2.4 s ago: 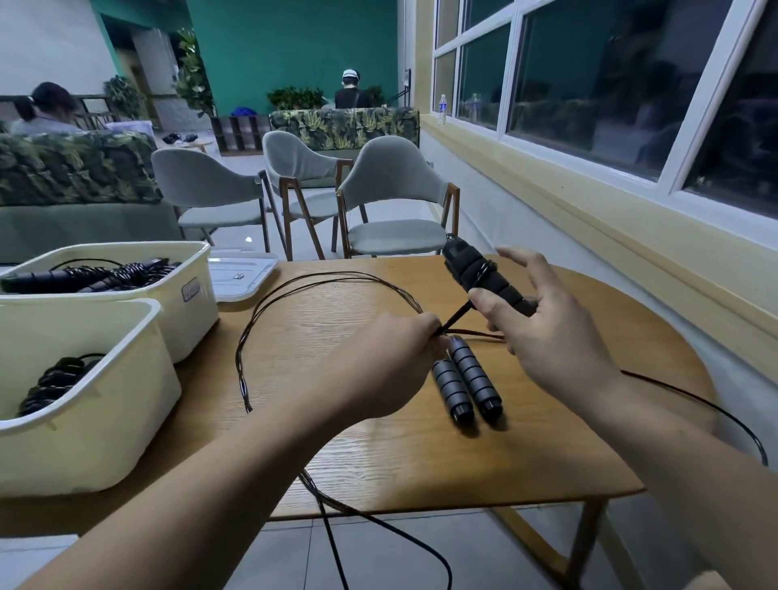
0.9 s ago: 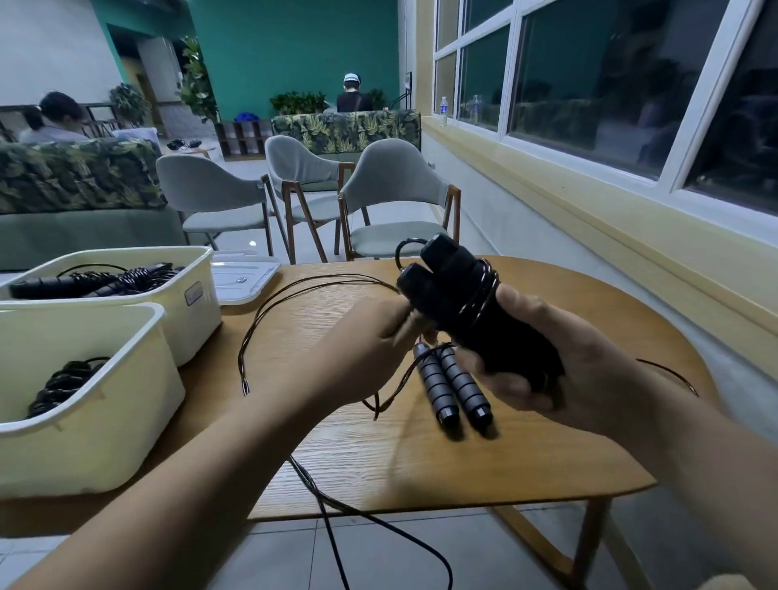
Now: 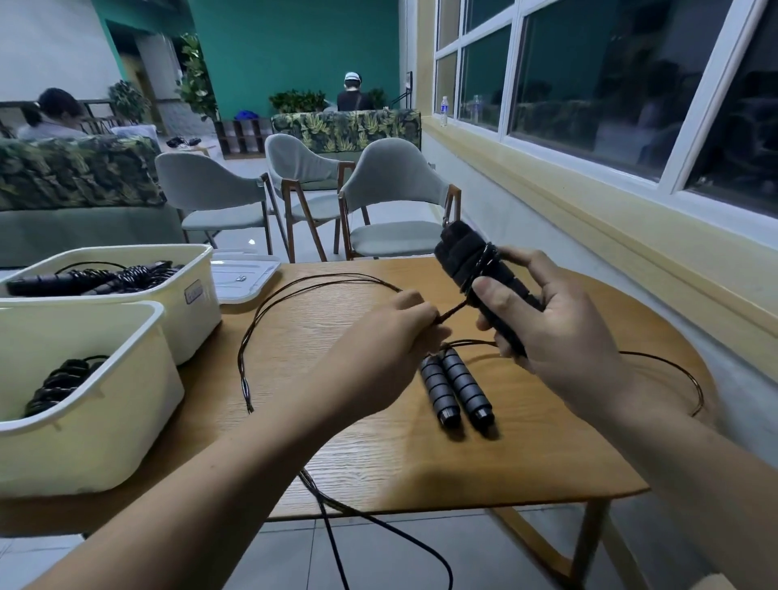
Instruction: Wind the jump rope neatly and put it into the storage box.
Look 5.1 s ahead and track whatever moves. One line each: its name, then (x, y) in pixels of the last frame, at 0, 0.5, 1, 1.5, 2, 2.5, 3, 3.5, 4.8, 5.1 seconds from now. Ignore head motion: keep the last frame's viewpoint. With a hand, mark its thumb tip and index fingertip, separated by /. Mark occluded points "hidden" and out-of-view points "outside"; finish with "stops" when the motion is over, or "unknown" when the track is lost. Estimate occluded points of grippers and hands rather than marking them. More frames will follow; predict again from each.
black jump rope with foam handles: (486, 282) (466, 319) (473, 354) (481, 380) (480, 407) (528, 323) (541, 282) (541, 267) (470, 323) (410, 411)
left hand: (445, 326)/(427, 344) (442, 343)/(425, 366) (466, 344)/(436, 358) (477, 368)/(450, 375) (460, 324)/(430, 339) (439, 279)/(433, 313) (455, 315)/(437, 336) (415, 290)/(410, 302) (459, 325)/(416, 332) (445, 274)/(377, 305)
right hand: (488, 280)/(491, 244) (455, 334)/(463, 286) (439, 375)/(466, 338) (464, 407)/(482, 397) (482, 405)/(480, 421) (537, 310)/(482, 348) (558, 250)/(503, 265) (553, 242)/(536, 260) (447, 336)/(450, 285) (420, 389)/(382, 355)

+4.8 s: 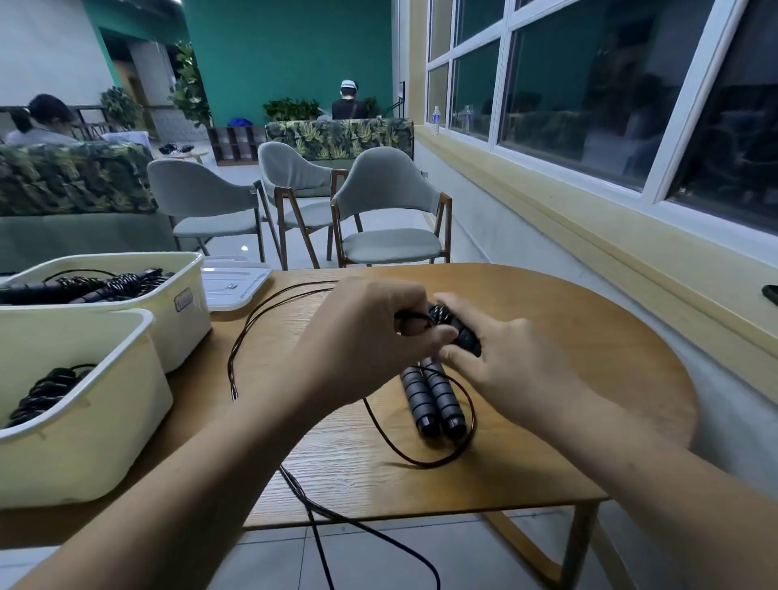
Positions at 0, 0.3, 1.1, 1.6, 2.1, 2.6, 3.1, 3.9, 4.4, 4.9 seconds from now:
black jump rope with foam handles: (455, 331) (395, 417) (429, 391) (490, 315) (466, 329) (486, 302) (465, 318) (451, 399) (496, 458) (503, 330)
left hand: (443, 333)/(402, 339) (429, 283)/(363, 313) (401, 276)/(379, 317) (383, 321)/(363, 347) (429, 372)/(436, 328) (447, 336)/(446, 353) (439, 339)/(425, 359) (482, 394)/(439, 395) (499, 348)/(444, 369) (442, 319)/(434, 347)
right hand: (432, 343)/(436, 293) (405, 396)/(369, 362) (421, 413)/(413, 389) (481, 306)/(473, 304) (462, 313)/(441, 327) (483, 288)/(472, 296) (444, 335)/(456, 296) (432, 427)/(453, 425) (508, 478)/(492, 468) (520, 335)/(476, 363)

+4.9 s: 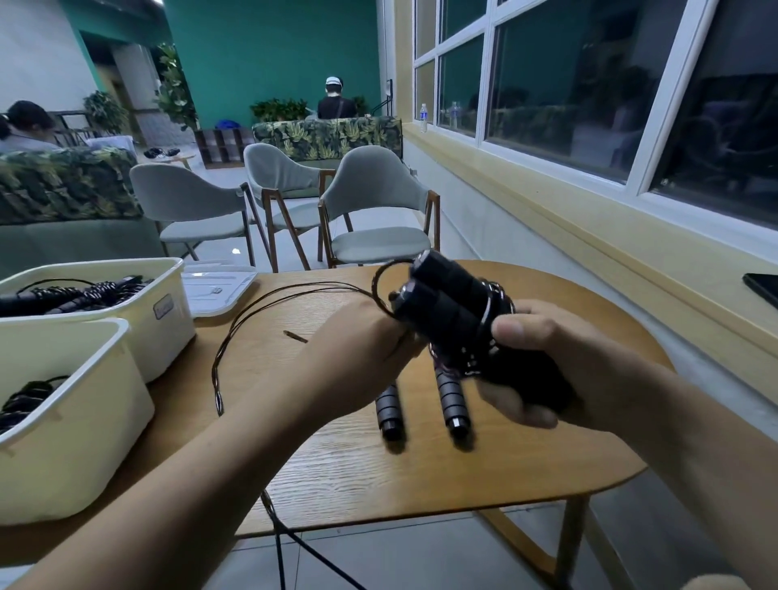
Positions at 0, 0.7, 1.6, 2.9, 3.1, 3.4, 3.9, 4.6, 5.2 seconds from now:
black jump rope with foam handles: (477, 328) (478, 299) (445, 397) (454, 406) (459, 388) (457, 341) (466, 312) (455, 333) (405, 416)
left hand: (418, 319)/(410, 348) (451, 364)/(428, 380) (432, 352)/(389, 353) (440, 341)/(406, 350) (393, 353)/(392, 367) (396, 352)/(393, 371) (447, 359)/(431, 364) (428, 373)/(417, 379) (415, 361)/(396, 353)
right hand: (489, 334)/(451, 363) (462, 295)/(465, 286) (428, 373)/(417, 377) (464, 432)/(439, 420) (476, 426)/(442, 407) (469, 379)/(432, 363) (454, 312)/(466, 310) (451, 346)/(465, 310) (434, 423)/(385, 396)

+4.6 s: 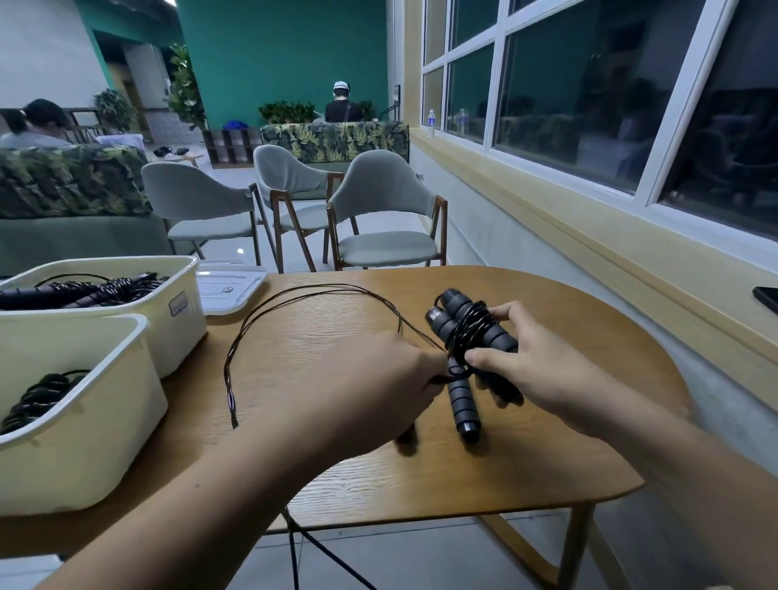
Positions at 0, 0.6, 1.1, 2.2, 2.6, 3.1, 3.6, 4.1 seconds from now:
black jump rope with foam handles: (472, 338) (425, 418) (420, 428) (417, 310) (360, 287) (85, 270) outside outside
left hand: (446, 377)/(434, 382) (435, 364)/(416, 356) (422, 364)/(416, 374) (380, 340)/(401, 339) (340, 271)/(352, 292) (53, 250)/(85, 280) outside outside
right hand: (467, 351)/(480, 315) (451, 426)/(404, 398) (460, 439)/(430, 411) (423, 337)/(444, 311) (361, 320)/(385, 298) (101, 311)/(118, 266) (11, 372)/(8, 341) (16, 387)/(13, 366)

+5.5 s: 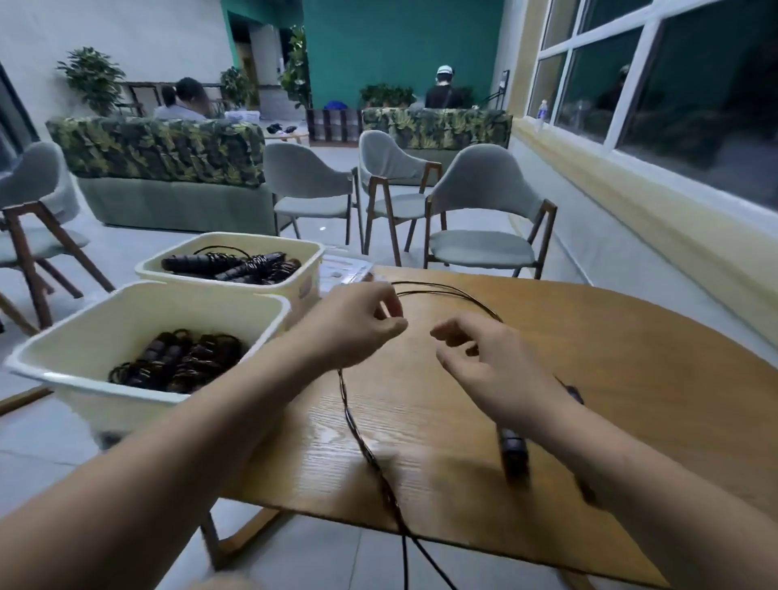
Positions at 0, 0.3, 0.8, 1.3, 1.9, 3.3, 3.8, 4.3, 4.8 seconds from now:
black jump rope with foam handles: (541, 438) (541, 438) (544, 437) (552, 422) (588, 413) (596, 370) (601, 386) (605, 401) (658, 373)
left hand: (410, 319)/(402, 318) (501, 383)/(479, 384) (535, 411)/(510, 422) (533, 388)/(521, 411) (540, 332)/(539, 366) (568, 382)/(567, 401) unknown
right hand: (439, 347)/(431, 332) (557, 384)/(579, 376) (553, 417)/(575, 410) (528, 439)/(544, 406) (614, 449)/(562, 381) (640, 387)/(578, 333) unknown

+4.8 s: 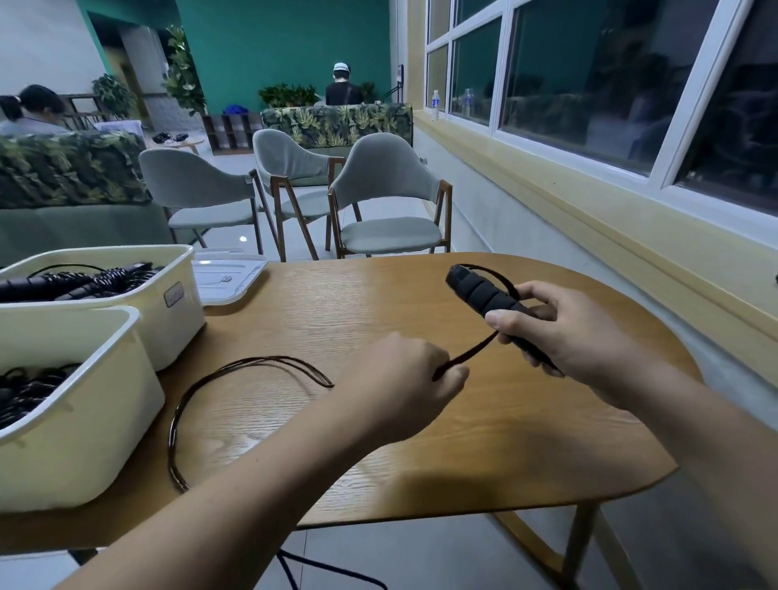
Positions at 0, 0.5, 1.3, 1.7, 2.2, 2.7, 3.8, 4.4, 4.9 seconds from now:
black jump rope with foam handles: (498, 310) (465, 374) (469, 349) (481, 313) (473, 353) (472, 434) (463, 325) (478, 315) (465, 391)
left hand: (467, 360)/(425, 390) (444, 332)/(427, 346) (425, 335)/(417, 362) (451, 341)/(437, 381) (440, 340)/(424, 354) (458, 384)/(435, 380) (469, 358)/(471, 373) (475, 377)/(466, 388) (461, 379)/(447, 361)
right hand: (491, 314)/(495, 304) (457, 393)/(455, 365) (492, 368)/(441, 351) (475, 315)/(466, 320) (466, 361)/(468, 329) (492, 446)/(443, 412) (463, 341)/(467, 297) (469, 343)/(485, 291) (461, 350)/(455, 399)

